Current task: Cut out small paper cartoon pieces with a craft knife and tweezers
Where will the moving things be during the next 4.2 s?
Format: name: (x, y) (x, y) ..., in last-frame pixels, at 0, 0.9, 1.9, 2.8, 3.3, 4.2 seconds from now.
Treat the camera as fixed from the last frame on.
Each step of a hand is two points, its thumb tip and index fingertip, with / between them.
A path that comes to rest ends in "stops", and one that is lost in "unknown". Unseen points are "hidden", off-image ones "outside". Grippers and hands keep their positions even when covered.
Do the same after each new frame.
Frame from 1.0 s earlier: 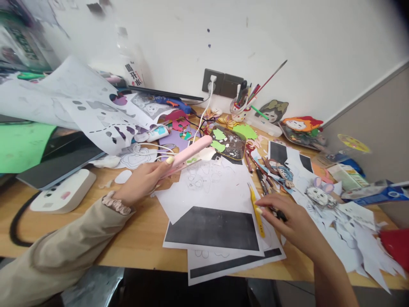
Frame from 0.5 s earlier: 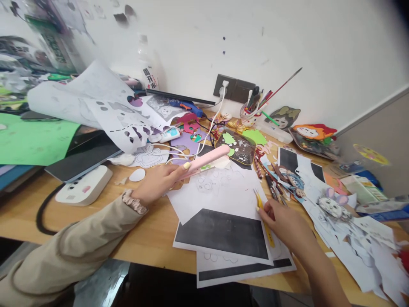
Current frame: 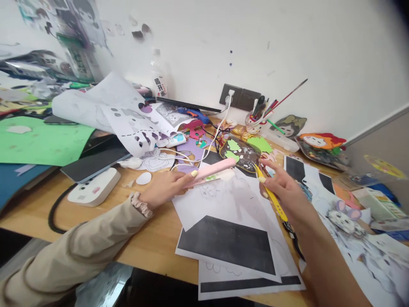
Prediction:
pink hair straightener: (208, 171) (211, 178) (211, 182) stops
yellow tweezers: (273, 200) (278, 195) (255, 217) (255, 219) (245, 220) (247, 219)
cream paper cutout: (227, 174) (228, 181) (226, 187) stops
small green cutout: (212, 177) (213, 184) (212, 189) stops
right hand: (265, 178)/(262, 167) (255, 192)/(255, 187) (242, 204)/(239, 199) (240, 203)/(238, 200) (235, 206)/(230, 203) (237, 204)/(232, 199)

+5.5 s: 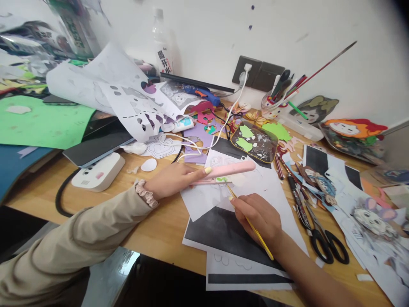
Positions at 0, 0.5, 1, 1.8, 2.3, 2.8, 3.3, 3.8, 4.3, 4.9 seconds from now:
yellow tweezers: (252, 225) (253, 227) (255, 227) (258, 222) (262, 222) (266, 245) (238, 241) (241, 247) (238, 246) (253, 229)
right hand: (238, 208)/(231, 202) (237, 208)/(231, 202) (238, 207)/(233, 200) (244, 204)/(239, 199) (247, 203)/(242, 197) (247, 221)/(241, 215) (227, 225)/(218, 219) (231, 229)/(228, 231) (236, 232)/(232, 238) (240, 228)/(234, 227)

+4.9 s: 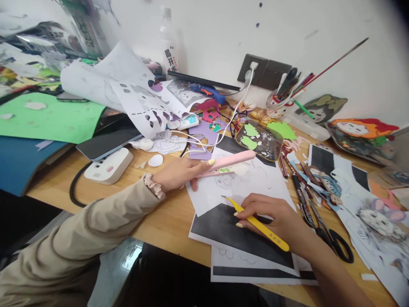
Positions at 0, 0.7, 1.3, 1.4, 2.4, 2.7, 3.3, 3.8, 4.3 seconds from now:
pink hair straightener: (225, 162) (225, 162) (218, 144) (214, 136) (224, 151) (225, 150) (225, 149) stops
yellow tweezers: (257, 223) (265, 204) (262, 194) (259, 193) (246, 193) (246, 193) (246, 192) (248, 192) (250, 191)
cream paper cutout: (241, 168) (241, 168) (238, 144) (233, 133) (248, 151) (250, 151) (249, 149) (248, 148) (246, 147)
small green cutout: (224, 170) (224, 170) (222, 150) (219, 142) (230, 158) (231, 158) (230, 157) stops
left hand: (212, 162)/(198, 186) (212, 162)/(198, 187) (208, 160)/(195, 175) (209, 167)/(201, 170) (210, 189)/(209, 185) (209, 188)/(208, 183) stops
right hand: (244, 222)/(238, 221) (247, 206)/(245, 206) (251, 191)/(248, 194) (250, 190)/(247, 193) (241, 188)/(236, 192) (241, 189)/(236, 192) (240, 188)/(236, 191) (241, 188)/(237, 191) (244, 187)/(239, 190)

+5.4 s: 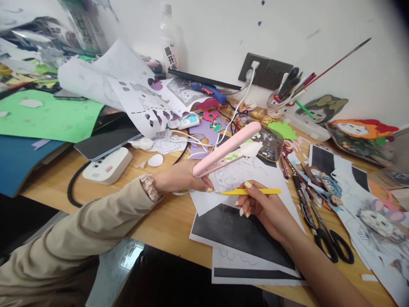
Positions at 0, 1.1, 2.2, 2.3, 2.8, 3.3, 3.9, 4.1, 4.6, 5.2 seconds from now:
pink hair straightener: (227, 150) (226, 150) (228, 153) (228, 153) (233, 166) (232, 167) (232, 166) (232, 164) stops
yellow tweezers: (252, 191) (251, 193) (290, 191) (289, 192) (271, 206) (266, 205) (270, 204) (271, 203) (281, 199) (292, 197)
cream paper cutout: (251, 149) (248, 149) (251, 155) (251, 154) (253, 168) (251, 169) (251, 168) (250, 167) stops
small green cutout: (232, 157) (231, 157) (232, 161) (233, 161) (234, 172) (233, 173) (231, 174) (231, 171) (233, 171) (234, 169)
left hand: (211, 191)/(212, 186) (210, 189)/(209, 184) (218, 172)/(208, 183) (217, 168)/(206, 183) (219, 167)/(202, 188) (219, 168)/(202, 188) stops
right hand: (247, 185)/(241, 190) (247, 186)/(240, 192) (281, 186)/(277, 179) (277, 187)/(274, 181) (259, 199)/(254, 195) (254, 197)/(250, 196) (258, 196)/(255, 194) (262, 196)/(259, 194) (269, 191)/(267, 188) (279, 189)/(277, 185)

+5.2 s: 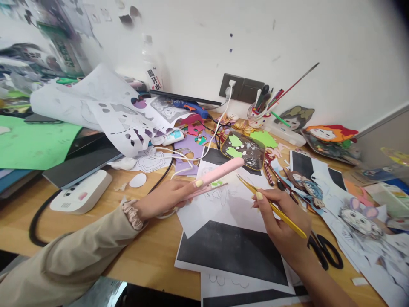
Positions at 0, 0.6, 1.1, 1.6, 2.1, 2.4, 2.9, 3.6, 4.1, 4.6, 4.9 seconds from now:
yellow tweezers: (272, 207) (266, 209) (265, 211) (259, 214) (262, 211) (261, 214) (284, 203) (281, 194) (279, 191) stops
right hand: (261, 200)/(258, 195) (255, 202)/(252, 200) (253, 202)/(250, 200) (249, 206)/(246, 204) (252, 204)/(249, 201) (251, 207)/(248, 204) (268, 195)/(267, 198) (271, 185)/(274, 181) stops

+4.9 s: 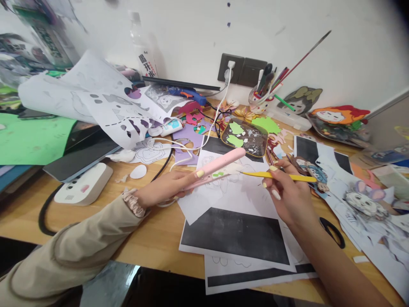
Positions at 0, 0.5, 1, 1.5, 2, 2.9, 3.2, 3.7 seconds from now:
pink hair straightener: (216, 166) (216, 167) (217, 168) (217, 169) (217, 169) (214, 166) (210, 160) (204, 153)
yellow tweezers: (281, 176) (280, 176) (280, 177) (279, 177) (279, 176) (281, 174) (282, 176) (302, 196)
cream paper cutout: (234, 168) (234, 168) (235, 169) (234, 169) (234, 170) (233, 165) (234, 170) (236, 179)
small green cutout: (218, 174) (218, 175) (218, 176) (218, 176) (218, 177) (216, 174) (214, 169) (211, 162)
left hand: (202, 173)/(189, 192) (203, 173)/(189, 192) (202, 174)/(190, 194) (202, 175)/(189, 194) (202, 175)/(191, 195) (201, 173)/(193, 190) (200, 167)/(192, 185) (191, 161)/(194, 183)
right hand: (272, 169)/(277, 165) (272, 170)/(276, 165) (271, 169)/(276, 165) (270, 170)/(275, 166) (270, 170)/(275, 166) (274, 168)/(280, 165) (273, 169)/(282, 177) (291, 183)/(301, 174)

